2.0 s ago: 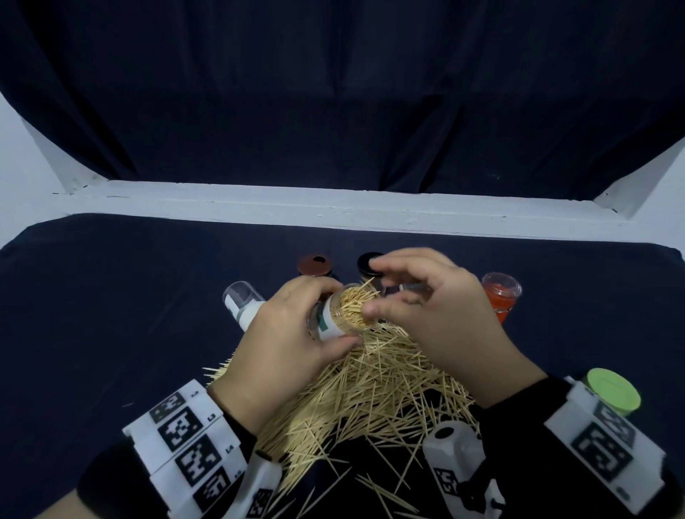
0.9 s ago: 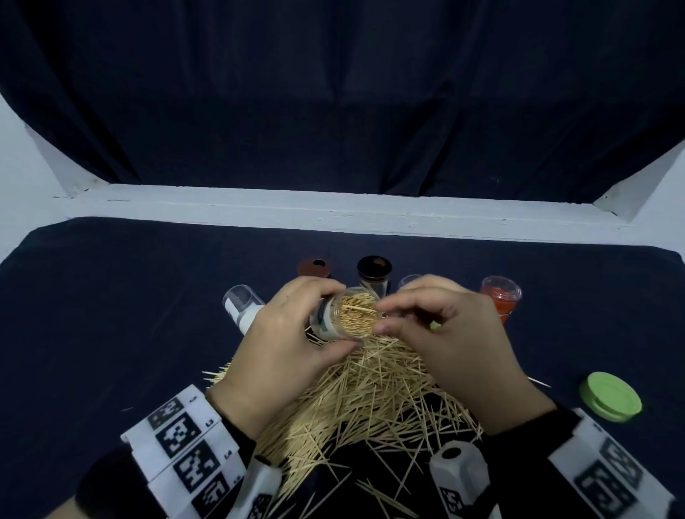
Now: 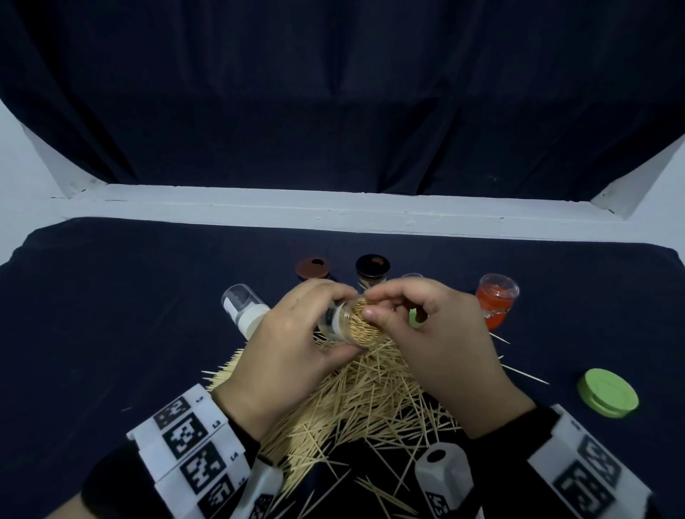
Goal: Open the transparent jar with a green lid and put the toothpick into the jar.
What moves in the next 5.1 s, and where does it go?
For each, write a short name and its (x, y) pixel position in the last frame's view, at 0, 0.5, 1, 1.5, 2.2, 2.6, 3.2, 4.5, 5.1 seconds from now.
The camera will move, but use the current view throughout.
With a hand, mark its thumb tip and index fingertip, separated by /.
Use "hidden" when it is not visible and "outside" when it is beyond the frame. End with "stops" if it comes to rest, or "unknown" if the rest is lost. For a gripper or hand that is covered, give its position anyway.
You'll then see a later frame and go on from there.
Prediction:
transparent jar with label: (351, 322) (348, 325) (363, 328) (364, 331) (369, 333) (364, 331) (363, 330) (357, 331) (354, 329)
bunch of toothpicks: hidden hidden hidden hidden hidden (433, 365) (433, 340) (377, 322) (381, 313)
left hand: (369, 348)/(360, 298) (377, 350)/(366, 300) (378, 362)/(369, 308) (377, 364)/(370, 311) (380, 365)/(373, 313) (377, 362)/(369, 311) stops
right hand: (364, 309)/(363, 301) (357, 317)/(357, 318) (526, 387)/(533, 353) (491, 372)/(496, 379) (424, 378)/(436, 354) (424, 379)/(428, 361) (427, 345)/(443, 355) (396, 323)/(373, 302) (372, 310)/(368, 304)

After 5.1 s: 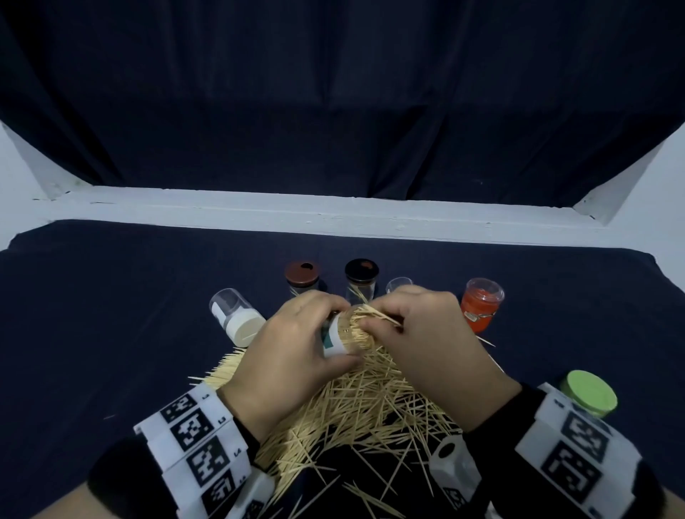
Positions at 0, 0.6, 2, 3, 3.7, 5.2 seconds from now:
left hand: (365, 363)/(354, 312) (366, 360)/(351, 307) (367, 359)/(355, 306) (370, 359)/(356, 308) (362, 347)/(350, 296) (362, 352)/(348, 307)
right hand: (360, 314)/(356, 309) (361, 313)/(348, 298) (389, 303)/(366, 295) (368, 333)/(351, 330) (371, 306)/(361, 310) (455, 386)/(455, 392)

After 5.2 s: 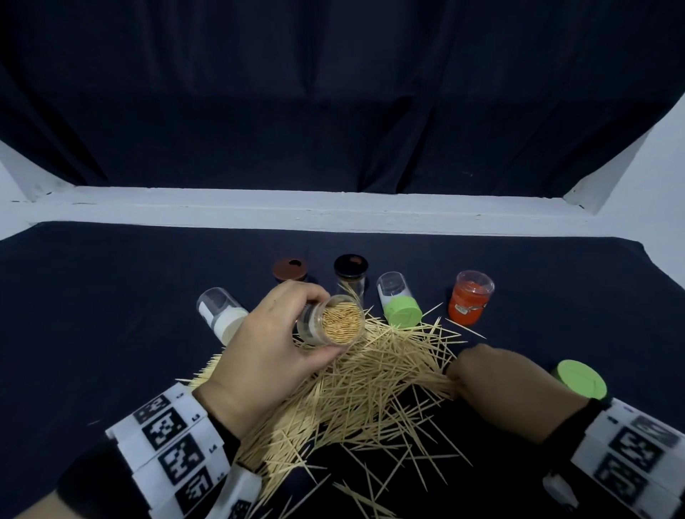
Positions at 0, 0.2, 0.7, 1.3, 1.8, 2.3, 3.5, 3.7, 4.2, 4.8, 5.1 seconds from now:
bunch of toothpicks: (440, 382) (443, 380) (432, 344) (359, 312) (351, 318) hidden hidden hidden hidden hidden hidden
right hand: (446, 379)/(446, 385) (447, 375)/(450, 388) (436, 343)/(437, 354) (378, 310)/(365, 310) (367, 320)/(338, 269) (352, 295)/(339, 296) (435, 299)/(425, 283) (485, 369)/(475, 330) (446, 394)/(426, 359) (420, 379)/(423, 363) (419, 375)/(416, 371)

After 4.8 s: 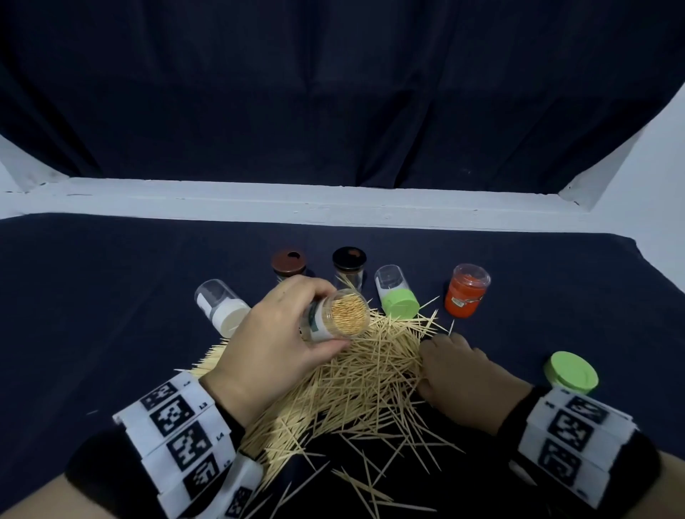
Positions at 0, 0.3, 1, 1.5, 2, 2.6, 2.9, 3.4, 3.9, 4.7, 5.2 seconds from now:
bunch of toothpicks: (415, 364) (410, 362) (382, 294) (349, 310) (353, 304) hidden hidden hidden hidden hidden hidden
right hand: (416, 370)/(419, 354) (416, 366)/(412, 363) (401, 303)/(399, 310) (365, 321)/(347, 272) (365, 305)/(360, 305) (359, 305)/(367, 255) (350, 302)/(342, 293) (349, 304)/(340, 301) (353, 305)/(352, 300) (358, 297)/(355, 300) (446, 377)/(452, 340)

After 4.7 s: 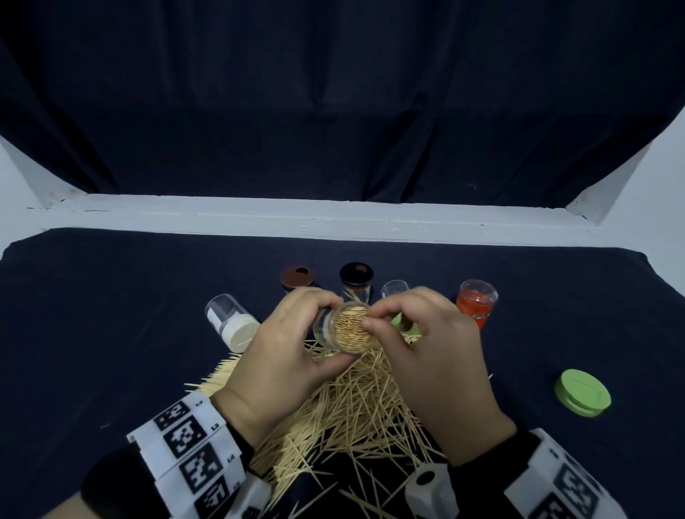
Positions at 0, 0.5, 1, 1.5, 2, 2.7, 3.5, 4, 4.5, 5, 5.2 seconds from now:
transparent jar with label: (345, 327) (342, 327) (351, 335) (354, 338) (347, 335) (349, 338) (345, 340) (342, 332) (348, 341) stops
bunch of toothpicks: hidden hidden hidden hidden (429, 397) (432, 333) (365, 333) (365, 318) (365, 332) (365, 334) hidden
left hand: (363, 352)/(348, 304) (357, 354)/(344, 309) (365, 364)/(353, 317) (370, 366)/(358, 320) (363, 364)/(351, 318) (364, 366)/(352, 320) (363, 366)/(358, 320) (362, 355)/(347, 309) (371, 368)/(359, 322) (373, 372)/(360, 325) (370, 369)/(358, 318)
right hand: (366, 316)/(363, 319) (454, 396)/(460, 358) (456, 436)/(438, 392) (416, 416)/(438, 385) (440, 398)/(437, 396) (437, 348)/(445, 361) (395, 330)/(374, 321) (390, 322)/(369, 313) (365, 332)/(342, 295) (365, 333)/(362, 326) (364, 346)/(372, 286)

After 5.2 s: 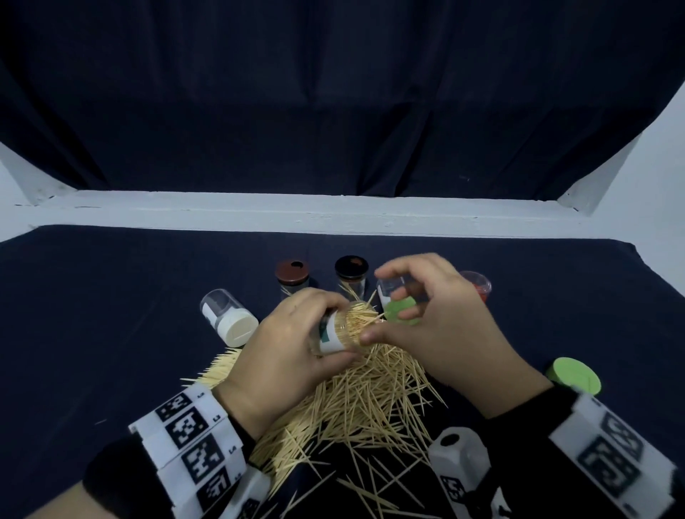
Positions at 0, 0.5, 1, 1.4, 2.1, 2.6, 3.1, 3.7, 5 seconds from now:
bunch of toothpicks: hidden hidden hidden hidden hidden hidden hidden (399, 402) (385, 298)
left hand: (366, 359)/(353, 310) (367, 361)/(356, 308) (371, 358)/(358, 306) (368, 356)/(356, 304) (368, 352)/(356, 300) (368, 355)/(361, 303) (364, 349)/(351, 303) (365, 353)/(354, 308) (354, 349)/(341, 304)
right hand: (359, 337)/(366, 277) (363, 321)/(366, 305) (364, 319)/(367, 305) (378, 298)/(365, 296) (356, 323)/(349, 318) (362, 321)/(365, 318) (404, 434)/(442, 397) (384, 411)/(400, 388) (384, 312)/(406, 324)

